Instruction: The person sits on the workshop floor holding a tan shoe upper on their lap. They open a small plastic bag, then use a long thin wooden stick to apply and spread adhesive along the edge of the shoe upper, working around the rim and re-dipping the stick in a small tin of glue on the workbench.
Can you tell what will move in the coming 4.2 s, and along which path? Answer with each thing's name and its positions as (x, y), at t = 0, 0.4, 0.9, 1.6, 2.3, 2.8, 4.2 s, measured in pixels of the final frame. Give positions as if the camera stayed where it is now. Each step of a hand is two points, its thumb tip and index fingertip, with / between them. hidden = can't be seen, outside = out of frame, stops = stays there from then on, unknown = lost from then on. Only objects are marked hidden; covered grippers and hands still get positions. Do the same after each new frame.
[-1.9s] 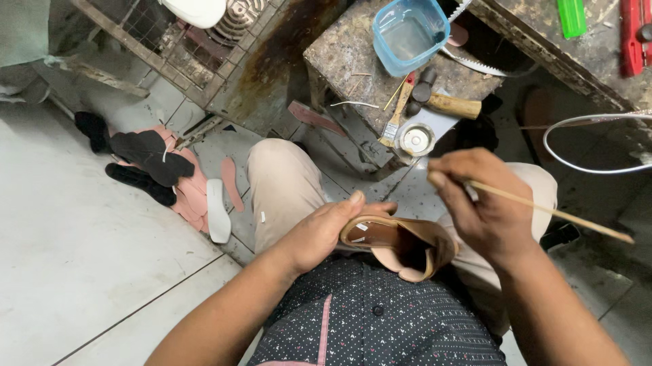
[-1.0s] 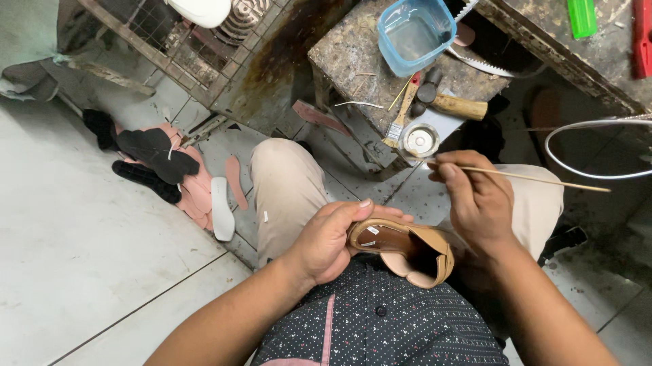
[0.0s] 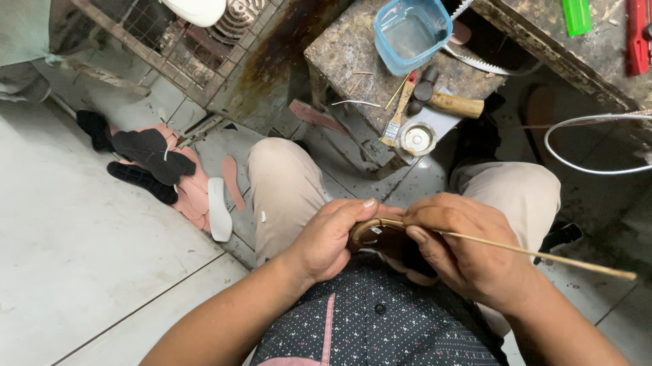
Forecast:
tan leather shoe: (397, 245) (398, 249) (413, 251) (402, 254) (403, 247) (413, 258) (398, 253)
long thin wooden stick: (509, 248) (478, 161) (480, 146) (515, 249) (525, 248) (485, 145) (505, 264)
left hand: (370, 203)/(400, 213) (355, 212)/(386, 229) (372, 226)/(389, 239) (378, 217)/(397, 237) (370, 216)/(389, 230) (380, 239)/(383, 249) (378, 219)/(385, 233)
right hand: (412, 230)/(417, 216) (440, 153)/(440, 141) (441, 141)/(437, 136) (440, 250)/(433, 237) (443, 219)/(442, 207) (443, 143)/(441, 138) (432, 251)/(426, 240)

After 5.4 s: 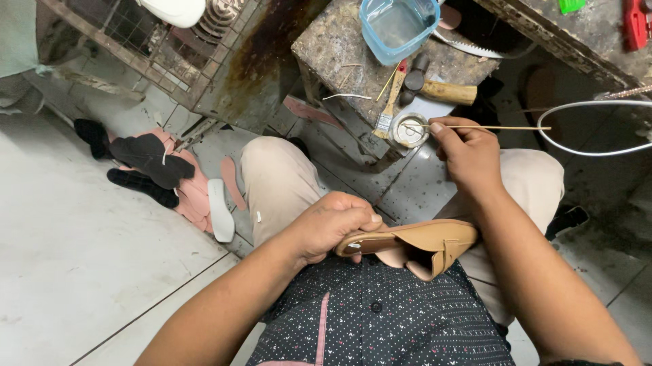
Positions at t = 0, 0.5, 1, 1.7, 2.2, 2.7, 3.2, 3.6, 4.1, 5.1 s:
tan leather shoe: (411, 243) (403, 241) (397, 244) (397, 243) (411, 243) (405, 242) (393, 246) (393, 245) (394, 244) (411, 242)
long thin wooden stick: (479, 127) (497, 164) (486, 234) (498, 239) (480, 133) (490, 142) (483, 228) (492, 253) (498, 253) (484, 125)
right hand: (436, 128)/(433, 126) (451, 173)/(442, 166) (424, 238)/(415, 228) (430, 236)/(421, 226) (438, 131)/(437, 124) (441, 151)/(434, 147) (422, 237)/(413, 229) (421, 244)/(416, 233) (420, 240)/(417, 229) (435, 132)/(430, 132)

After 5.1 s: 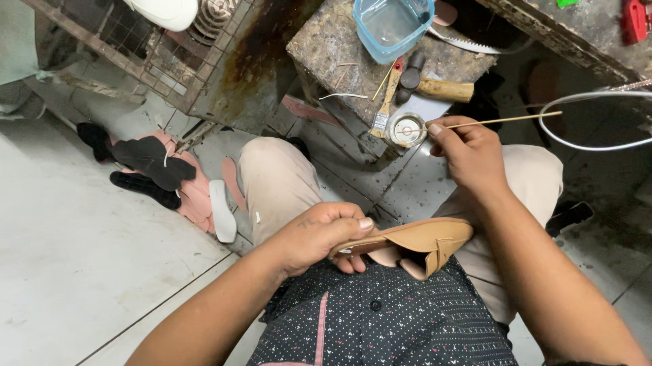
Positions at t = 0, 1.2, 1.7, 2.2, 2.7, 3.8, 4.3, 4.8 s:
tan leather shoe: (410, 242) (388, 249) (403, 243) (411, 245) (397, 251) (394, 247) (414, 247) (412, 251)
long thin wooden stick: (483, 122) (482, 290) (510, 181) (475, 122) (505, 241) (512, 254) (480, 122) (500, 140)
left hand: (365, 221)/(369, 239) (366, 221)/(373, 242) (367, 220)/(370, 241) (375, 227)/(369, 247) (378, 226)/(373, 248) (379, 222)/(373, 246) (375, 229)/(396, 241) (377, 227)/(399, 243)
right hand: (434, 129)/(429, 130) (402, 263)/(411, 246) (442, 164)/(444, 156) (430, 125)/(430, 124) (429, 250)/(429, 237) (414, 252)/(416, 236) (432, 126)/(433, 122) (436, 149)/(433, 146)

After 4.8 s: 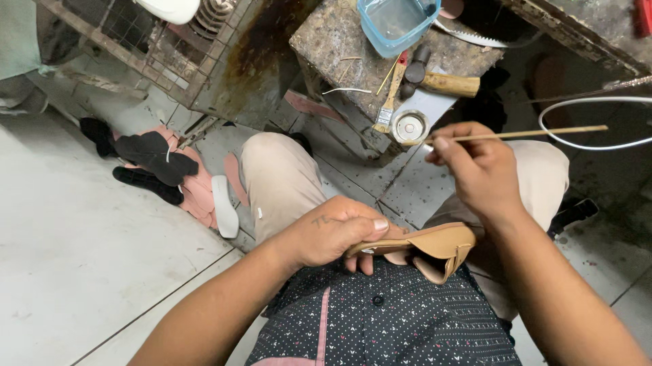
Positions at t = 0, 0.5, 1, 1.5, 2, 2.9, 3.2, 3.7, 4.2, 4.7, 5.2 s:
tan leather shoe: (416, 247) (399, 246) (398, 245) (425, 243) (412, 238) (389, 237) (393, 236) (406, 239) (414, 240) (399, 244) (395, 241)
long thin wooden stick: (506, 135) (516, 234) (520, 267) (495, 124) (478, 112) (488, 237) (476, 278) (523, 176) (478, 117) (509, 229) (494, 265)
left hand: (380, 223)/(403, 239) (382, 218)/(398, 241) (378, 219)/(397, 239) (375, 230)/(400, 230) (369, 228)/(380, 232) (372, 217)/(366, 242) (375, 217)/(371, 243) (370, 225)/(380, 240) (381, 232)/(378, 245) (378, 225)/(371, 243) (377, 222)/(369, 243)
right hand: (440, 144)/(438, 141) (421, 247)/(421, 232) (417, 252)/(424, 237) (437, 126)/(440, 118) (427, 121)/(430, 117) (409, 241)/(406, 233) (408, 255)/(412, 238) (438, 170)/(440, 159) (427, 125)/(428, 121) (424, 239)/(421, 231) (411, 252)/(413, 238)

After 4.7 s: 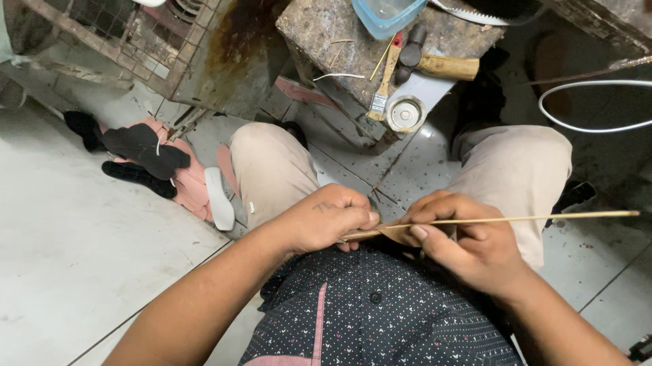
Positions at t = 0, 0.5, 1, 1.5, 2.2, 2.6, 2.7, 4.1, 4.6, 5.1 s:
tan leather shoe: (396, 235) (392, 232) (392, 230) (393, 229) (395, 224) (403, 230) (409, 228) (391, 232) (411, 220) (305, 222)
long thin wooden stick: (509, 219) (493, 256) (486, 288) (498, 266) (519, 237) (529, 287) (540, 287) (519, 243) (547, 223) (447, 167)
left hand: (374, 216)/(368, 234) (373, 214)/(366, 234) (376, 215)/(367, 236) (376, 212)/(368, 233) (366, 204)/(383, 218) (383, 212)/(409, 219) (386, 211)/(410, 220) (370, 202)/(378, 224) (367, 191)/(409, 183) (295, 152)/(330, 157)
right hand: (422, 230)/(418, 222) (408, 244)/(410, 230) (403, 254)/(405, 238) (405, 247)/(412, 232) (415, 228)/(419, 216) (432, 249)/(438, 233) (442, 250)/(448, 234) (411, 237)/(414, 222) (450, 210)/(452, 196) (416, 176)/(391, 154)

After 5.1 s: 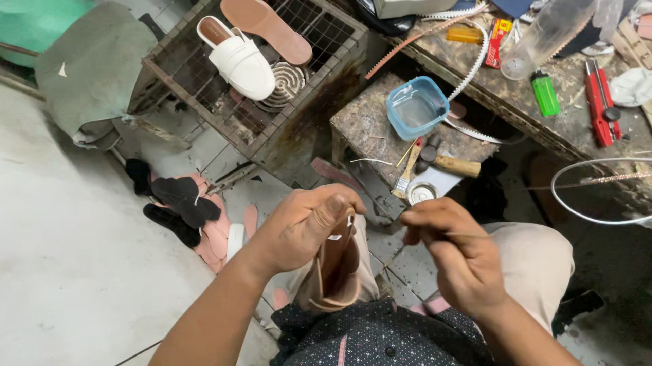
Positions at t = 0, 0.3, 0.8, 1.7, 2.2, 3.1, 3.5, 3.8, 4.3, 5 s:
tan leather shoe: (336, 262) (340, 280) (358, 288) (362, 304) (354, 289) (352, 290) (348, 299) (355, 301) (365, 304) (351, 294)
long thin wooden stick: (453, 235) (391, 250) (393, 279) (382, 292) (380, 296) (392, 282) (387, 304) (393, 322) (380, 312) (379, 310)
left hand: (342, 203)/(360, 216) (347, 226)/(364, 234) (360, 236)/(381, 244) (385, 246)/(391, 255) (357, 236)/(376, 248) (358, 239)/(377, 246) (358, 252)/(377, 255) (359, 254)/(369, 253) (372, 264)/(367, 257) (354, 236)/(359, 233)
right hand: (428, 240)/(410, 219) (371, 266)/(372, 229) (375, 283)/(376, 252) (388, 275)/(387, 261) (381, 277)/(370, 250) (365, 275)/(379, 240) (364, 283)/(368, 253) (372, 294)/(374, 269) (382, 289)/(380, 271) (371, 280)/(365, 253)

